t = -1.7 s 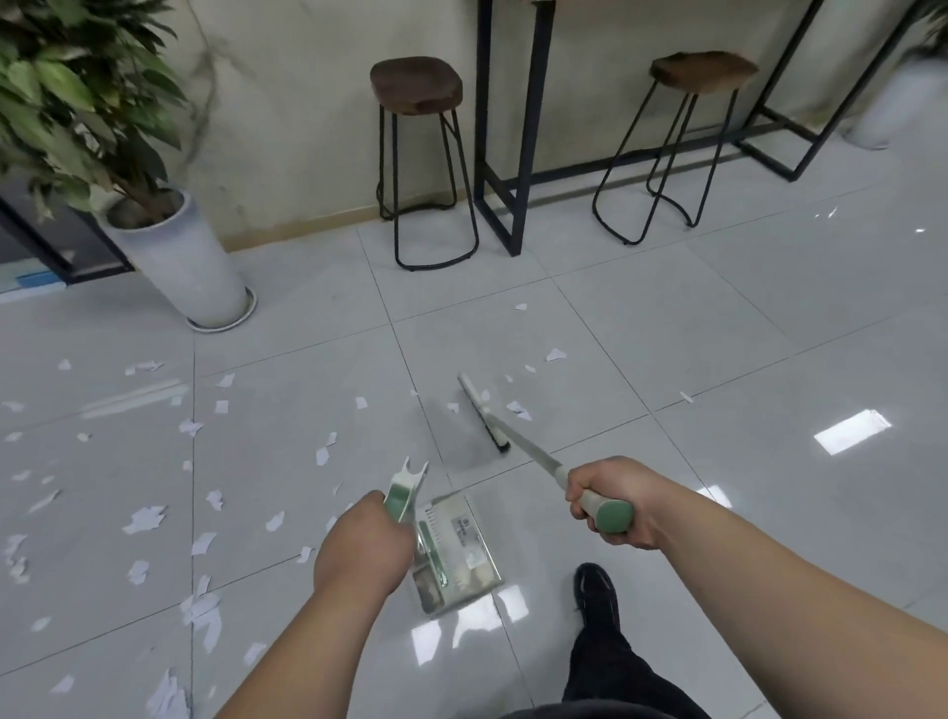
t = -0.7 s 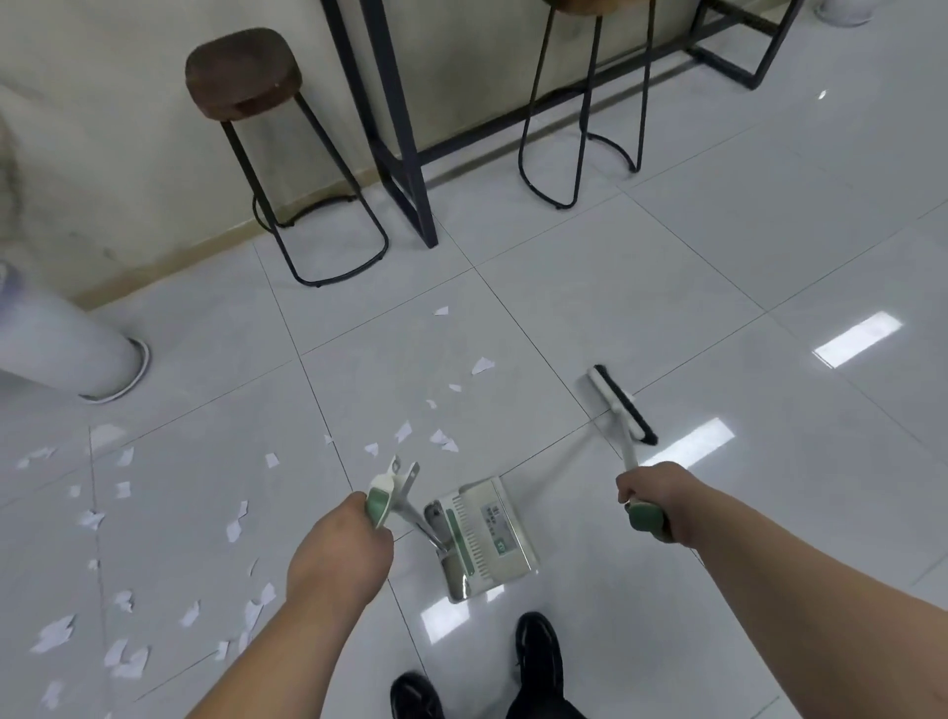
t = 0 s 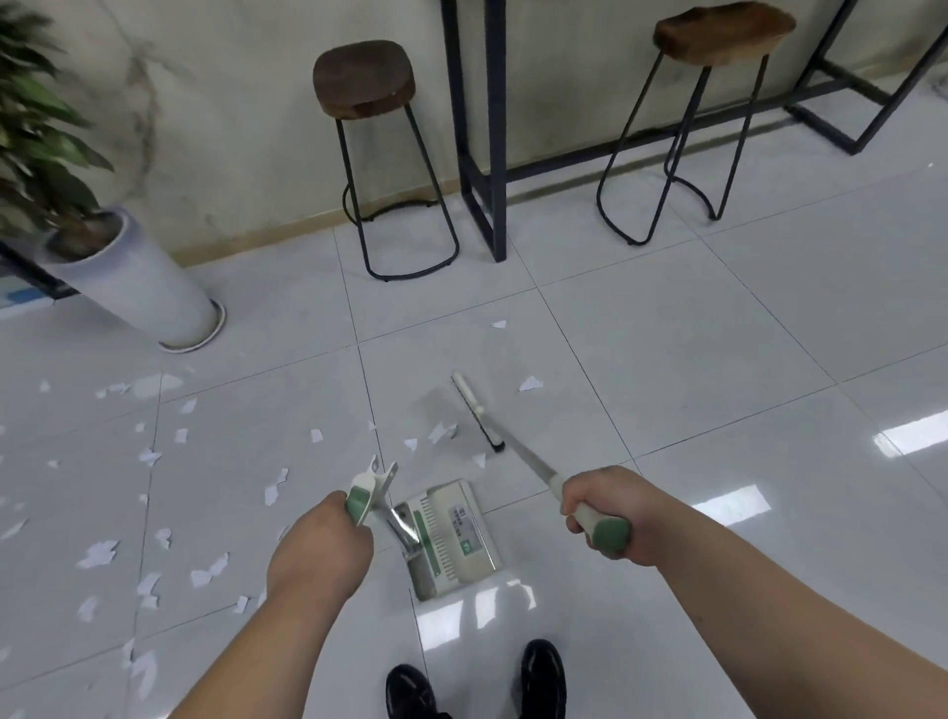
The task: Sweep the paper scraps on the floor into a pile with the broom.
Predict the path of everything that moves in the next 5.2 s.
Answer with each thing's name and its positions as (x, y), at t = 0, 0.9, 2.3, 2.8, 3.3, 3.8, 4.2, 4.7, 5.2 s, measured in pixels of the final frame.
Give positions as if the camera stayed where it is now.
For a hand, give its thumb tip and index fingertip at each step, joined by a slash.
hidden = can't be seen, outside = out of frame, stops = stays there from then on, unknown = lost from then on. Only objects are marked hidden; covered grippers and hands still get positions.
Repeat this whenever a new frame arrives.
broom with green-tipped handle: (481, 414) (211, 468) (421, 235) (323, 263) (83, 393) (17, 470) outside outside outside
long-handled white and green dustpan: (446, 540) (215, 592) (335, 339) (314, 332) (169, 432) outside outside outside (6, 686)
left hand: (341, 528)/(349, 528) (105, 621)/(108, 622) (255, 355)/(257, 354) (218, 363)/(224, 359) (70, 512)/(80, 508) outside outside outside outside
right hand: (567, 511)/(563, 507) (220, 547)/(226, 538) (432, 286)/(431, 283) (331, 314)/(327, 322) (171, 374)/(175, 379) (33, 528)/(36, 529) outside outside outside

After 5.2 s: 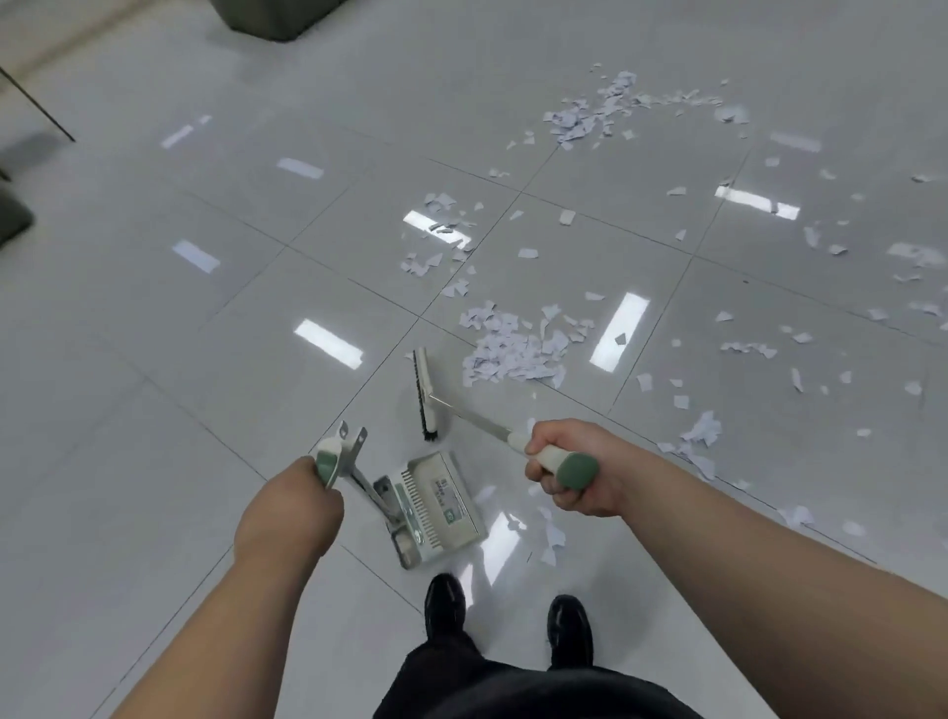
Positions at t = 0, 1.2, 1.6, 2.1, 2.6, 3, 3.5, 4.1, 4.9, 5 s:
broom with green-tipped handle: (428, 396) (563, 585) (666, 669) (768, 536) (785, 469) (662, 455) (735, 366) outside (809, 310) (770, 273)
long-handled white and green dustpan: (431, 510) outside outside outside (783, 665) (672, 580) (607, 478) (816, 467) (684, 350) (652, 324)
left hand: (311, 494)/(321, 492) outside outside outside (634, 674)/(639, 670) (549, 582)/(556, 582) (537, 464)/(540, 466) (719, 387)/(729, 391) (612, 280)/(617, 284) (590, 270)/(595, 273)
right hand: (528, 455)/(523, 448) (739, 633)/(726, 616) (850, 610)/(829, 604) (902, 548)/(875, 533) (924, 523)/(898, 504) (802, 505)/(789, 494) (811, 491)/(806, 483) outside (767, 336)/(762, 338) (757, 314)/(756, 316)

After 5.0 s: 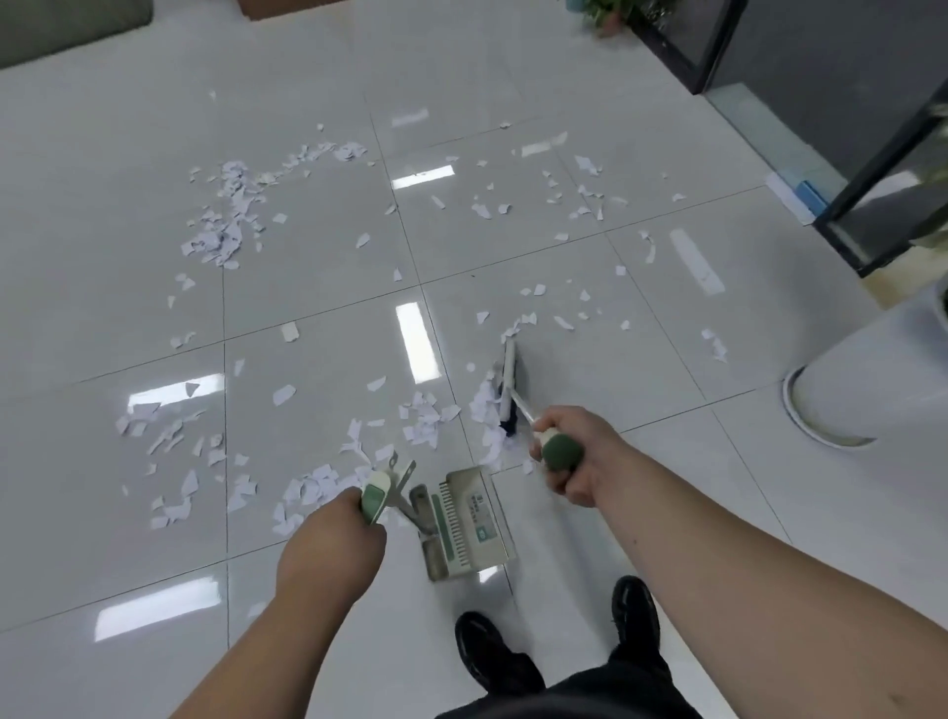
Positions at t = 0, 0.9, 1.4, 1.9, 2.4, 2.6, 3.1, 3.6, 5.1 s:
broom with green-tipped handle: (510, 387) (401, 428) (269, 351) (157, 314) (160, 569) (166, 690) (276, 622) (290, 349) (149, 520)
long-handled white and green dustpan: (462, 523) (297, 549) (219, 506) (217, 490) (299, 602) (336, 665) (386, 629) (392, 394) (276, 484)
white paper scraps: (323, 489) (323, 489) (233, 439) (328, 502) (328, 502) (328, 502) (328, 502) (317, 410) (223, 311)
left hand: (354, 528)/(363, 529) (171, 605)/(183, 597) (115, 616)/(120, 612) (135, 619)/(138, 610) outside outside outside (357, 498)/(358, 490) (268, 583)/(268, 574)
right hand: (534, 437)/(533, 433) (358, 498)/(360, 489) (247, 403)/(256, 395) (223, 371)/(224, 367) (295, 504)/(293, 503) (321, 576)/(315, 575) (330, 503)/(334, 511) (327, 274)/(334, 280) (216, 415)/(224, 424)

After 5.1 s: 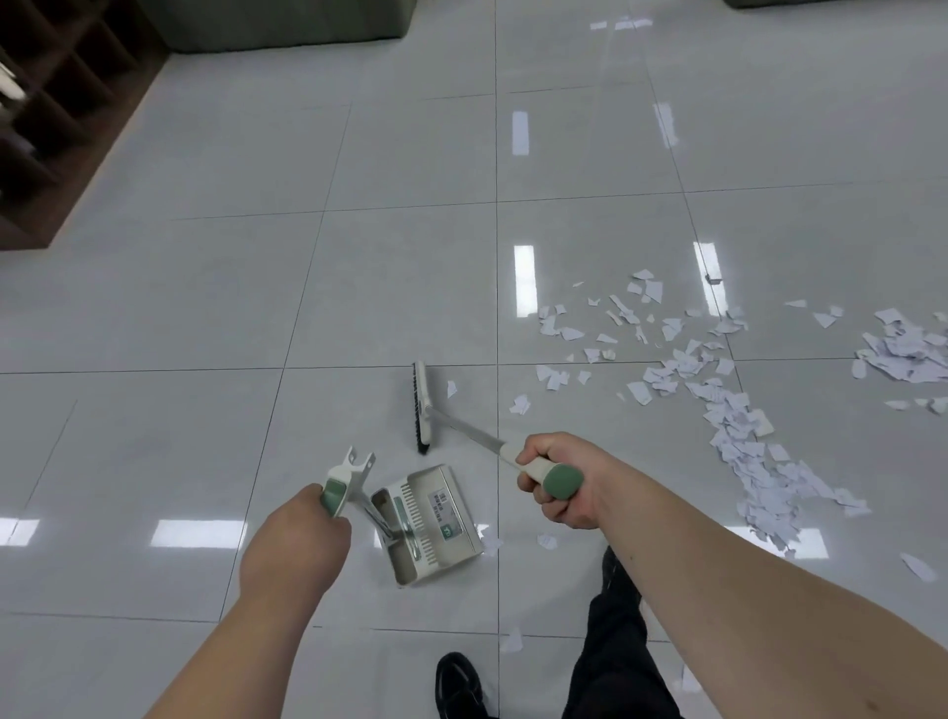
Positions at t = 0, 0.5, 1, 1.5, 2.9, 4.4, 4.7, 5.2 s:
broom with green-tipped handle: (424, 408) (675, 313) (900, 292) (724, 235) (632, 214) (556, 143) (574, 130) (756, 123)
long-handled white and green dustpan: (427, 525) (626, 403) (727, 331) (611, 317) (521, 285) (522, 252) (548, 222) (653, 167)
white paper scraps: (741, 437) (741, 437) (814, 402) (900, 430) stops
left hand: (320, 524)/(326, 525) (519, 377)/(525, 376) (613, 290)/(619, 289) (512, 261)/(517, 263) (431, 232)/(434, 233) (435, 212)/(439, 214) (470, 191)/(474, 192) (604, 131)/(610, 131)
right hand: (520, 467)/(518, 465) (781, 352)/(772, 359) (945, 339)/(944, 342) (769, 285)/(772, 291) (650, 257)/(661, 264) (593, 207)/(594, 218) (615, 175)/(612, 188) (797, 155)/(790, 171)

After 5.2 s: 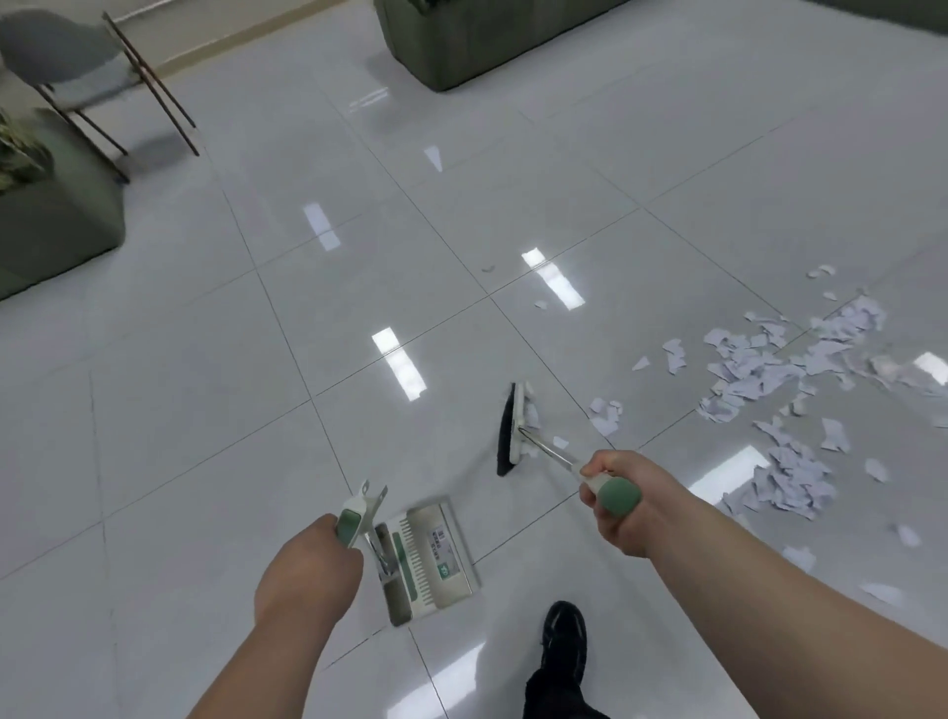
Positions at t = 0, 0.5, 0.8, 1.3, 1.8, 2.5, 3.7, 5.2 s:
broom with green-tipped handle: (514, 428) (761, 390) (635, 290) (432, 192) (462, 185) (688, 247) (618, 143) (889, 159)
long-handled white and green dustpan: (425, 560) (573, 458) (552, 395) (432, 274) (436, 256) (571, 273) (558, 184) (781, 157)
white paper scraps: (778, 437) (830, 404) (777, 429) (777, 429) (777, 429) (777, 429) (777, 429) (936, 209)
left hand: (334, 553)/(342, 553) (435, 423)/(443, 425) (430, 352)/(435, 354) (358, 266)/(361, 267) (371, 248)/(371, 251) (509, 211)/(513, 216) (523, 147)/(523, 147) (743, 102)/(745, 104)
right hand: (582, 478)/(583, 471) (762, 443)/(766, 447) (666, 365)/(669, 370) (470, 242)/(476, 249) (489, 218)/(493, 227) (732, 309)/(730, 326) (652, 190)/(651, 201) (904, 220)/(891, 238)

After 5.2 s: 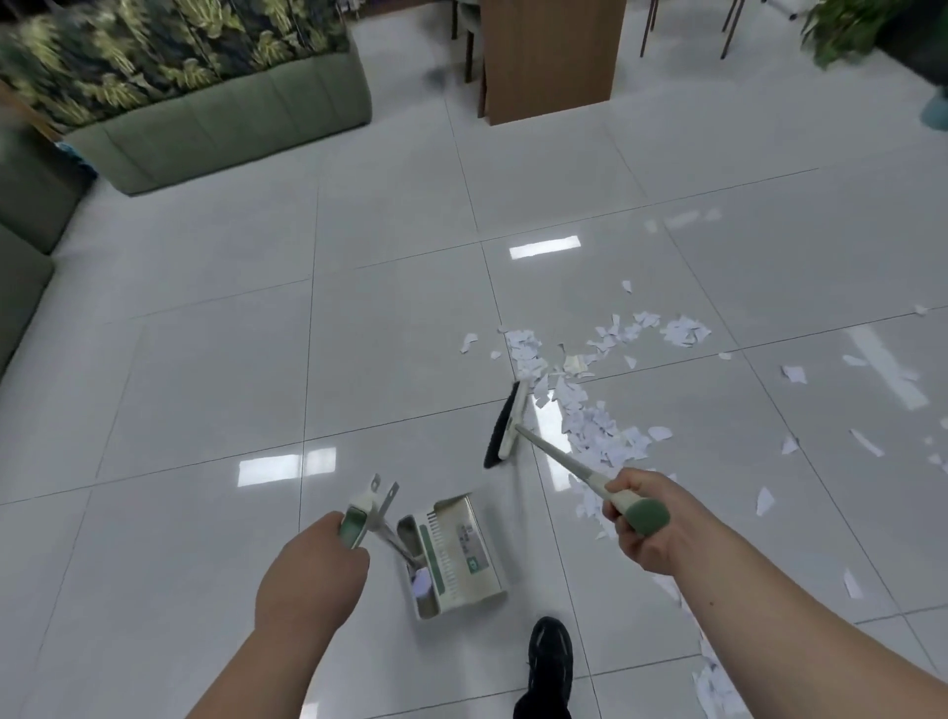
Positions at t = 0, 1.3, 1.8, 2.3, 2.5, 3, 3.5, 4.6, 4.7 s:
broom with green-tipped handle: (510, 424) (402, 280) (514, 275) (719, 283) (714, 249) (673, 213) (801, 261) (767, 107) (781, 105)
long-handled white and green dustpan: (452, 556) (400, 363) (414, 326) (567, 335) (620, 333) (651, 304) (689, 292) (666, 156) (672, 144)
white paper scraps: (585, 422) (578, 340) (573, 405) (660, 427) (681, 428) (681, 428) (716, 410) (722, 256) (722, 256)
left hand: (339, 554)/(345, 555) (318, 354)/(322, 354) (355, 311)/(359, 311) (479, 294)/(487, 296) (515, 292)/(524, 292) (559, 282)/(562, 282) (600, 248)/(604, 250) (608, 123)/(609, 123) (612, 115)/(612, 116)
right hand: (608, 493)/(603, 490) (456, 324)/(460, 331) (578, 333)/(577, 342) (748, 322)/(753, 330) (755, 304)/(755, 311) (703, 254)/(699, 261) (825, 345)/(820, 353) (749, 182)/(750, 185) (753, 179)/(756, 179)

